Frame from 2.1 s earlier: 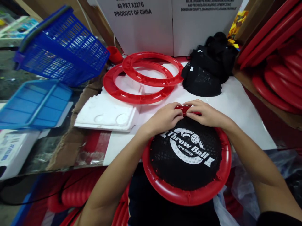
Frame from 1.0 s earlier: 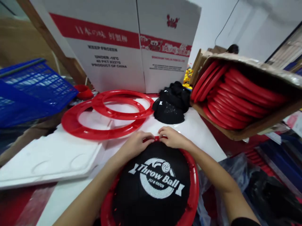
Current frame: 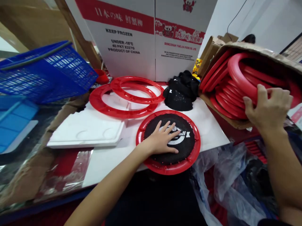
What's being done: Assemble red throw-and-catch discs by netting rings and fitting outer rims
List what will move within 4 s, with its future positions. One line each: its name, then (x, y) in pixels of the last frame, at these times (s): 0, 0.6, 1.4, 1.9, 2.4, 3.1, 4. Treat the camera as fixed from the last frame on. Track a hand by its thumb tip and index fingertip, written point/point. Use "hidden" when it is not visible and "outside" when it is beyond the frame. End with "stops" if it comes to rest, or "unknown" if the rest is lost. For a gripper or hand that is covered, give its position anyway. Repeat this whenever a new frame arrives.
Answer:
red ring with black Throw Ball net: (168, 142) (170, 139) (177, 153) (178, 161) (180, 160) (170, 149) (169, 152)
smooth red outer rim: (262, 82) (182, 129) (178, 147) (178, 157) (181, 154) (170, 148) (168, 151)
left hand: (178, 152)/(181, 131) (166, 176)/(164, 163) (194, 182)/(178, 152) (199, 189)/(179, 154) (202, 189)/(181, 156) (167, 171)/(165, 175) (159, 183)/(152, 175)
right hand: (244, 100)/(259, 86) (193, 153)/(189, 140) (220, 162)/(201, 150) (224, 174)/(204, 158) (224, 173)/(205, 158) (184, 183)/(175, 178) (199, 162)/(197, 158)

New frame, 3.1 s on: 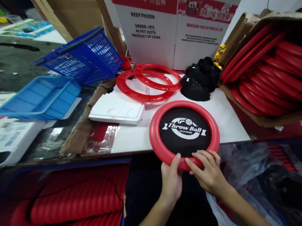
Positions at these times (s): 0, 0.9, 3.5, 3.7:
red ring with black Throw Ball net: (184, 134) (182, 138) (185, 89) (182, 88)
smooth red outer rim: (184, 134) (181, 137) (185, 87) (182, 86)
left hand: (180, 153)/(177, 157) (171, 163)/(165, 156) (191, 25)/(181, 56) (193, 28)/(173, 60)
right hand: (194, 168)/(186, 160) (212, 152)/(209, 148) (196, 13)/(195, 49) unknown

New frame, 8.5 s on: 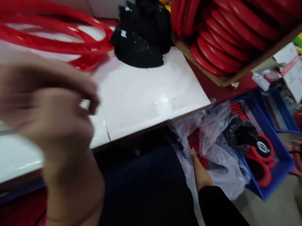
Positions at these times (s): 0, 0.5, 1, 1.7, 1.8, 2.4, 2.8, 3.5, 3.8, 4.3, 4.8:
red pegged plastic ring: (52, 28) (66, 38) (122, 115) (137, 113) (136, 113) (109, 112) (109, 112) (109, 112) (109, 112) (109, 112) (111, 108)
black Throw Ball mesh net: hidden hidden hidden (121, 2) outside (125, 96) (115, 103) (126, 109) (130, 115) (127, 117) (138, 110)

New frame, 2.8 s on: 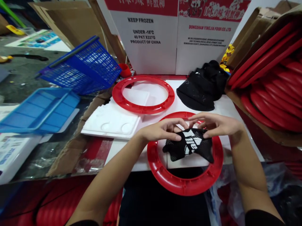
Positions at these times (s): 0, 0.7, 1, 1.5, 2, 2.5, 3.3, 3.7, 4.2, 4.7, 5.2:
red pegged plastic ring: (185, 154) (185, 154) (185, 154) (185, 154) (185, 147) (180, 152) (176, 163) (173, 152) (168, 149) (166, 150) (168, 148)
black Throw Ball mesh net: (189, 144) (183, 143) (186, 149) (181, 148) (189, 144) (183, 149) (177, 152) (178, 154) (173, 152) (171, 148) (171, 146)
left hand: (182, 138)/(186, 130) (184, 155)/(188, 136) (170, 159)/(183, 157) (179, 149)/(189, 136) (190, 148)/(194, 135) (180, 166)/(188, 136) (173, 138)/(179, 137) (176, 139)/(175, 137) (168, 136)/(170, 134) (167, 126)/(168, 126) (163, 125)/(165, 124)
right hand: (204, 137)/(188, 120) (190, 128)/(184, 129) (193, 141)/(186, 138) (196, 132)/(194, 132) (198, 121)/(200, 117) (202, 134)/(215, 137) (196, 139)/(195, 142) (180, 131)/(181, 131) (175, 129)/(172, 130) (170, 120)/(171, 123) (167, 119)/(172, 122)

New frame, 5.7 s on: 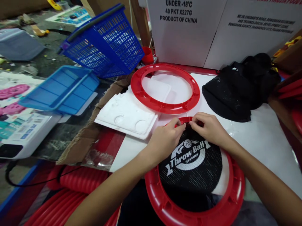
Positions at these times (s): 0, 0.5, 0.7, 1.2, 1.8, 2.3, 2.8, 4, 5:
red pegged plastic ring: (194, 173) (194, 174) (193, 173) (205, 161) (217, 149) (220, 154) (224, 156) (221, 154) (197, 189)
black Throw Ball mesh net: (190, 158) (189, 158) (189, 157) (200, 148) (213, 139) (215, 146) (215, 150) (216, 150) (194, 169)
left hand: (182, 130)/(186, 127) (179, 129)/(181, 127) (182, 126)/(186, 123) (201, 188)/(201, 178) (207, 152)/(215, 150) (218, 176)/(223, 177) (221, 189)/(221, 191) (215, 192)/(217, 196) (195, 147)/(194, 138)
right hand: (191, 122)/(195, 128) (193, 122)/(198, 127) (195, 121)/(201, 126) (209, 165)/(205, 160) (221, 164)/(221, 159) (224, 176)/(225, 174) (230, 189)/(229, 195) (231, 197)/(224, 196) (202, 146)/(195, 142)

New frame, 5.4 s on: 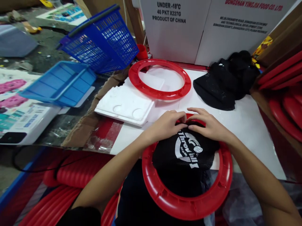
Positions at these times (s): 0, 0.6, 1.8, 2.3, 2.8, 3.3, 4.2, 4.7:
red pegged plastic ring: (187, 166) (187, 165) (188, 152) (180, 155) stops
black Throw Ball mesh net: (186, 149) (186, 148) (183, 148) (178, 152) (176, 151) (176, 151) (180, 147) (182, 145)
left hand: (186, 125)/(185, 124) (189, 121)/(188, 119) (189, 219)/(192, 214) (192, 126)/(197, 121) (192, 115)/(193, 117) (189, 124)/(189, 124) (194, 113)/(193, 114) (194, 111)/(196, 110)
right hand: (190, 127)/(186, 122) (191, 118)/(189, 120) (203, 134)/(198, 127) (197, 127)/(189, 127) (195, 117)/(193, 119) (193, 125)/(189, 125) (199, 115)/(198, 118) (203, 114)/(200, 119)

